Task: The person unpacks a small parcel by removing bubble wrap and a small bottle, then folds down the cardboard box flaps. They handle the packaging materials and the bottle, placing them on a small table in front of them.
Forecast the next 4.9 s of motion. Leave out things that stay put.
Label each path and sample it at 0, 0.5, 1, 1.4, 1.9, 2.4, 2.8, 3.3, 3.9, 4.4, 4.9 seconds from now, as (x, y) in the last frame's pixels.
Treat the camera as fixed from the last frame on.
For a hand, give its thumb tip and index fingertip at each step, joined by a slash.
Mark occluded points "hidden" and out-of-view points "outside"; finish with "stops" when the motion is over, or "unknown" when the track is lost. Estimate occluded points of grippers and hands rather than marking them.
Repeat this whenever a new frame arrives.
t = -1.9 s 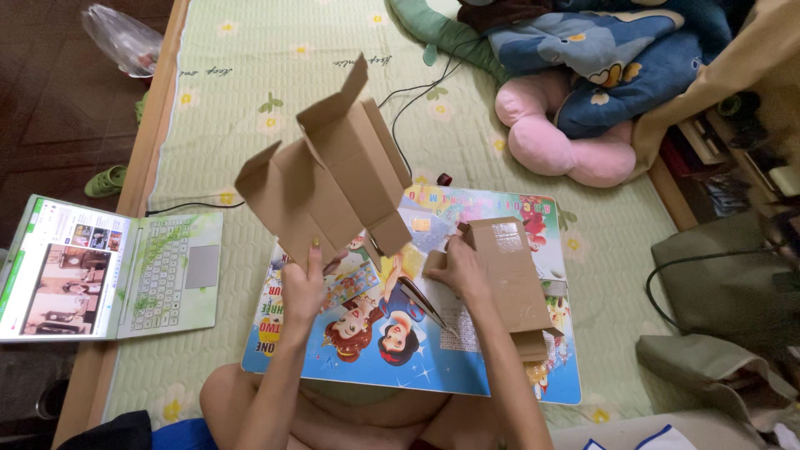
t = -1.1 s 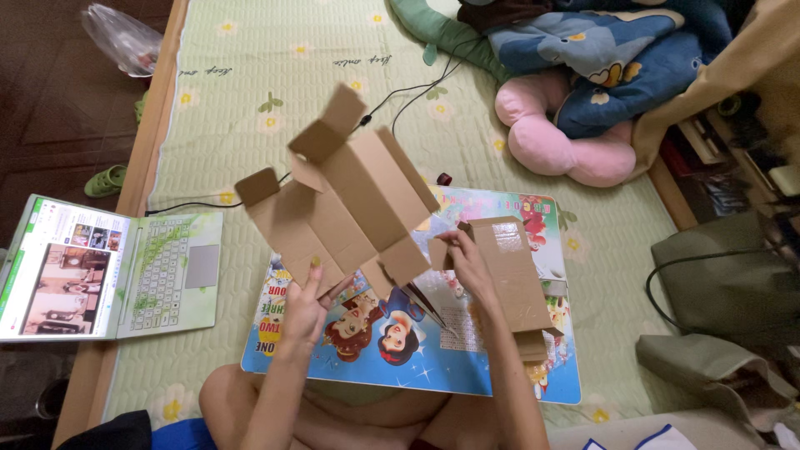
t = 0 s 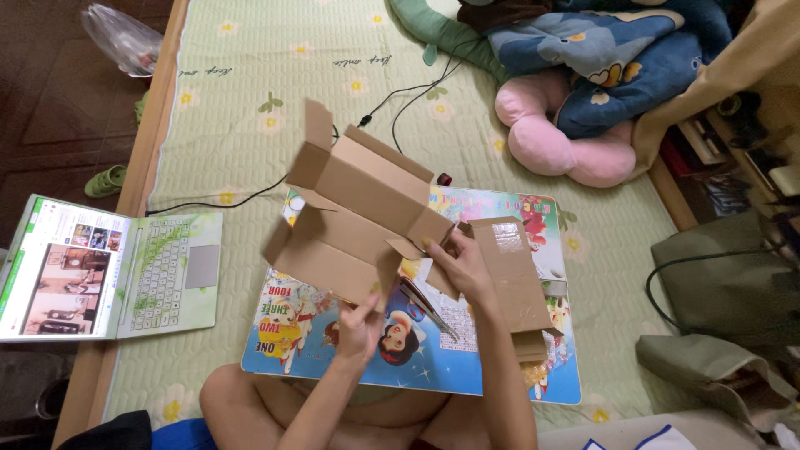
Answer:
unfolded cardboard box with shipping label: (356, 215) (398, 256) (382, 281) (390, 294) (389, 281) (394, 277) (390, 278) (397, 283) (392, 290) (381, 277) (375, 269)
small torn cardboard flap: (442, 280) (518, 282) (464, 301) (497, 284) (466, 292) (466, 281) (465, 274) (459, 288) (446, 288) (403, 302) (387, 291)
left hand: (372, 296)/(360, 272) (282, 238)/(324, 233) (319, 284)/(326, 264) (333, 296)/(340, 275) (335, 297)/(340, 279) (371, 300)/(376, 296) (346, 290)/(347, 273) (341, 273)/(356, 259) (362, 275)/(366, 259) (360, 274)/(364, 263) (347, 264)/(348, 244)
right hand: (430, 244)/(428, 239) (492, 247)/(485, 251) (473, 289)/(467, 224) (482, 246)/(495, 259) (453, 270)/(474, 261) (470, 256)/(471, 236) (441, 243)/(460, 226) (431, 258)/(447, 260) (418, 259)/(437, 255) (396, 267)/(406, 259) (450, 234)/(446, 223)

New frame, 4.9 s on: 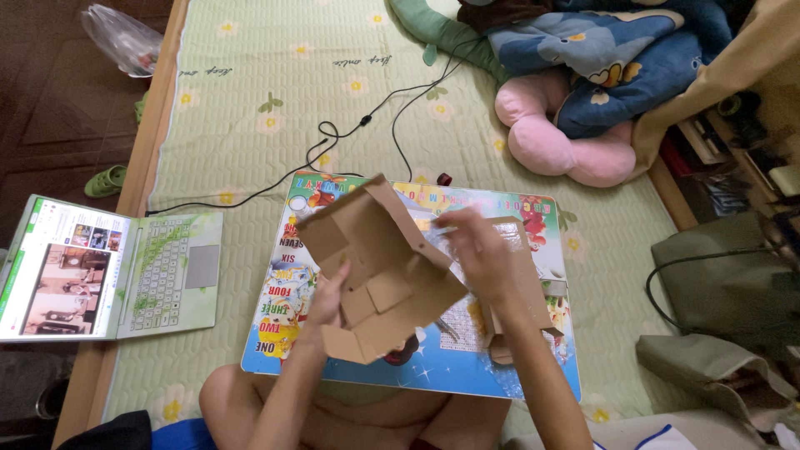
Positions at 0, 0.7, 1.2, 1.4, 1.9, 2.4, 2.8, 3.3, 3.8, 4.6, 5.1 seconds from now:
unfolded cardboard box with shipping label: (375, 269) (323, 225) (310, 227) (310, 230) (304, 233) (308, 237) (307, 237) (312, 240) (322, 256) (329, 240) (327, 247)
small torn cardboard flap: (388, 291) (338, 249) (326, 250) (327, 252) (321, 256) (324, 258) (323, 259) (327, 261) (334, 279) (340, 262) (335, 268)
left hand: (347, 264)/(348, 244) (289, 222)/(294, 201) (278, 226)/(279, 204) (277, 229)/(276, 207) (272, 233)/(270, 210) (276, 234)/(277, 213) (276, 234)/(276, 213) (280, 239)/(278, 216) (292, 252)/(293, 233) (297, 234)/(306, 216) (294, 241)/(304, 225)
right hand: (451, 233)/(446, 223) (403, 229)/(405, 210) (394, 234)/(397, 227) (395, 237)/(397, 231) (392, 240)/(392, 236) (394, 234)/(397, 232) (370, 254)/(370, 241) (364, 256)/(368, 233) (413, 235)/(419, 232) (388, 259)/(392, 244) (369, 263)/(373, 249)

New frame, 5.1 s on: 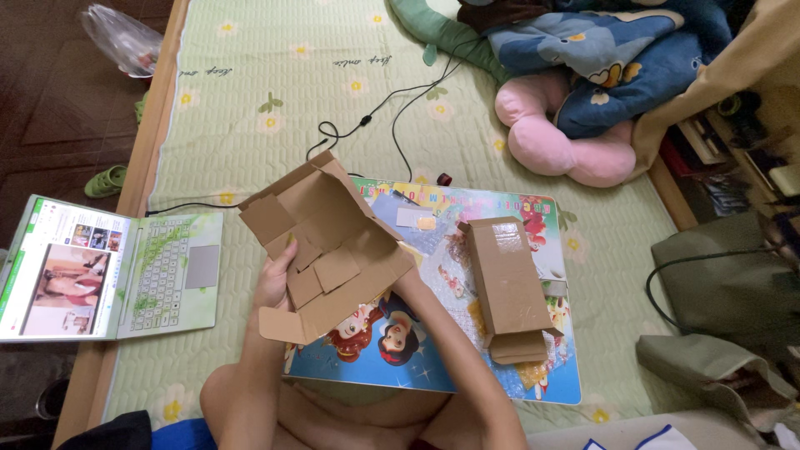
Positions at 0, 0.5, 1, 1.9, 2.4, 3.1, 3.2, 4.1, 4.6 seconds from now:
unfolded cardboard box with shipping label: (326, 247) (354, 269) (379, 285) (389, 302) (393, 307) (410, 313) (413, 319) (392, 260) (365, 269)
small torn cardboard flap: (335, 269) (364, 291) (381, 309) (391, 317) (397, 321) (410, 324) (414, 329) hidden hidden
left hand: (293, 242)/(304, 226) (325, 261)/(327, 243) (348, 268)/(352, 250) (357, 270)/(372, 273) (363, 294)/(371, 267) (373, 296)/(379, 288) (370, 299)/(378, 296) (369, 277)/(370, 267) (371, 278)/(371, 272)
right hand: (369, 264)/(373, 250) (397, 251)/(395, 243) (400, 260)/(400, 239) (451, 290)/(413, 271) (423, 281)/(422, 264) (412, 269)/(407, 245) (412, 272)/(404, 249) (430, 246)/(428, 255) (396, 255)/(396, 229)

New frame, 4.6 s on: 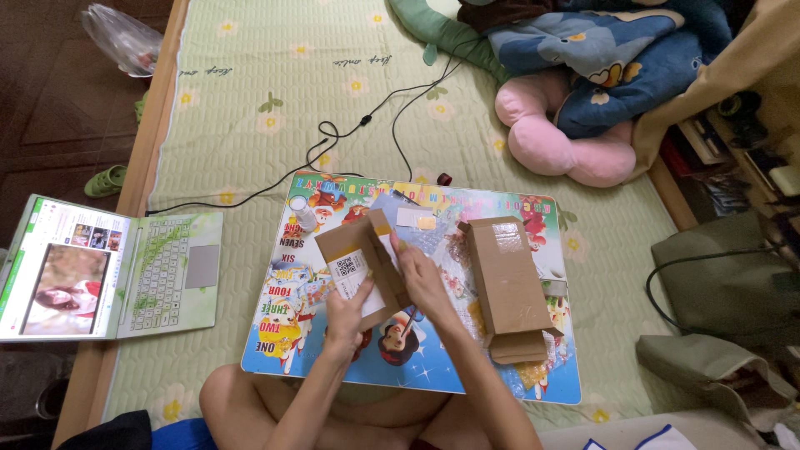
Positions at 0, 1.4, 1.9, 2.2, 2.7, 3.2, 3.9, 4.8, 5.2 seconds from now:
unfolded cardboard box with shipping label: (365, 269) (371, 253) (356, 268) (381, 282) (378, 284) (355, 280) (321, 287) stops
long taped brown cardboard box: (509, 285) (509, 285) (509, 285) (509, 285) (509, 285) (509, 285) (504, 272) (413, 240) (441, 277)
left hand: (371, 278)/(371, 272) (358, 272)/(358, 266) (375, 285)/(369, 274) (390, 298)/(387, 289) (383, 294)/(384, 288) (356, 289)/(333, 272) (336, 292)/(278, 265) (385, 269)/(379, 242) (402, 270)/(404, 242)
right hand: (396, 255)/(396, 229) (421, 282)/(424, 257) (385, 323)/(388, 285) (396, 274)/(418, 253) (392, 266)/(398, 254) (370, 265)/(388, 261) (476, 287)/(528, 244) (401, 302)/(457, 251) (458, 256)/(514, 202)

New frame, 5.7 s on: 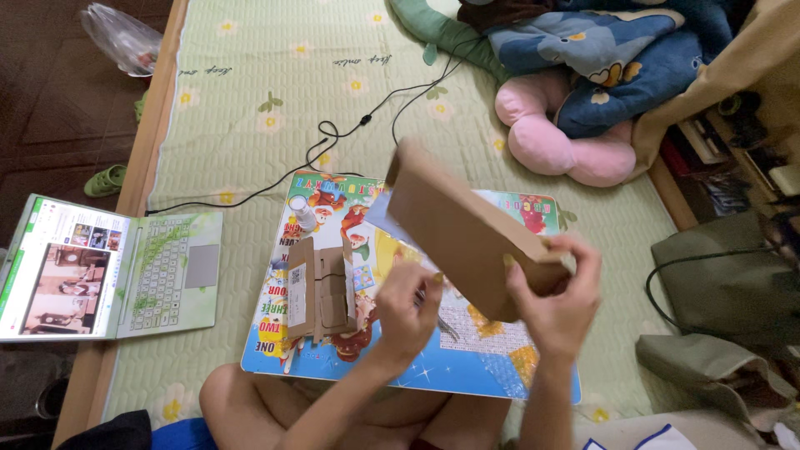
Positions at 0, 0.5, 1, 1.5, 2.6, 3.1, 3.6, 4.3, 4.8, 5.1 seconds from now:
long taped brown cardboard box: (469, 231) (416, 250) (405, 254) (402, 240) (398, 238) (408, 243) (410, 244) (414, 244) (417, 256) (411, 250)
left hand: (447, 269)/(438, 266) (411, 276)/(411, 264) (410, 281)/(415, 274) (413, 284)/(407, 267) (423, 291)/(403, 265) (420, 290)/(408, 264) (408, 286)/(405, 267) (425, 312)/(422, 292) (414, 316)/(417, 292) (421, 308)/(418, 285)
right hand: (508, 263)/(551, 239) (447, 294)/(457, 254) (454, 285)/(453, 264) (454, 294)/(467, 251) (451, 276)/(452, 247) (471, 269)/(472, 275) (475, 272)/(497, 231) (468, 259)/(466, 225) (465, 267)/(459, 249) (467, 272)/(460, 234)

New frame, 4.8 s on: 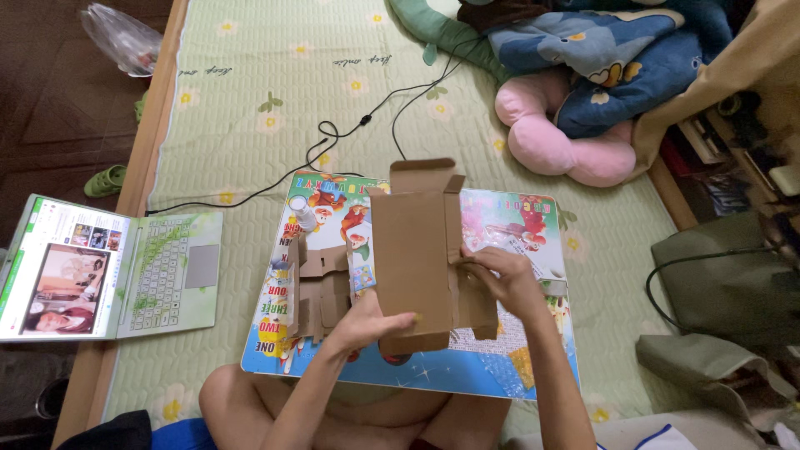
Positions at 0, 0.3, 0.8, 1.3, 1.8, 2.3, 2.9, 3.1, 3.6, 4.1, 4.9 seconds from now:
long taped brown cardboard box: (418, 256) (411, 250) (422, 256) (416, 266) (416, 267) (421, 260) (424, 272) (422, 273) (423, 275) (433, 278) (432, 294)
left hand: (414, 317)/(418, 292) (421, 308)/(419, 285) (416, 307)/(416, 299) (393, 264)/(399, 253) (408, 276)/(404, 267) (428, 290)/(422, 280) (426, 283)/(416, 273) (421, 289)/(417, 278) (420, 293)/(416, 286) (408, 284)/(402, 265) (411, 275)/(422, 275)
right hand: (465, 267)/(459, 249) (467, 272)/(461, 234) (470, 272)/(468, 225) (456, 269)/(461, 234) (455, 260)/(453, 233) (470, 250)/(471, 211) (460, 252)/(461, 220) (462, 251)/(458, 225) (466, 239)/(465, 200) (473, 245)/(474, 216) (473, 239)/(469, 216)

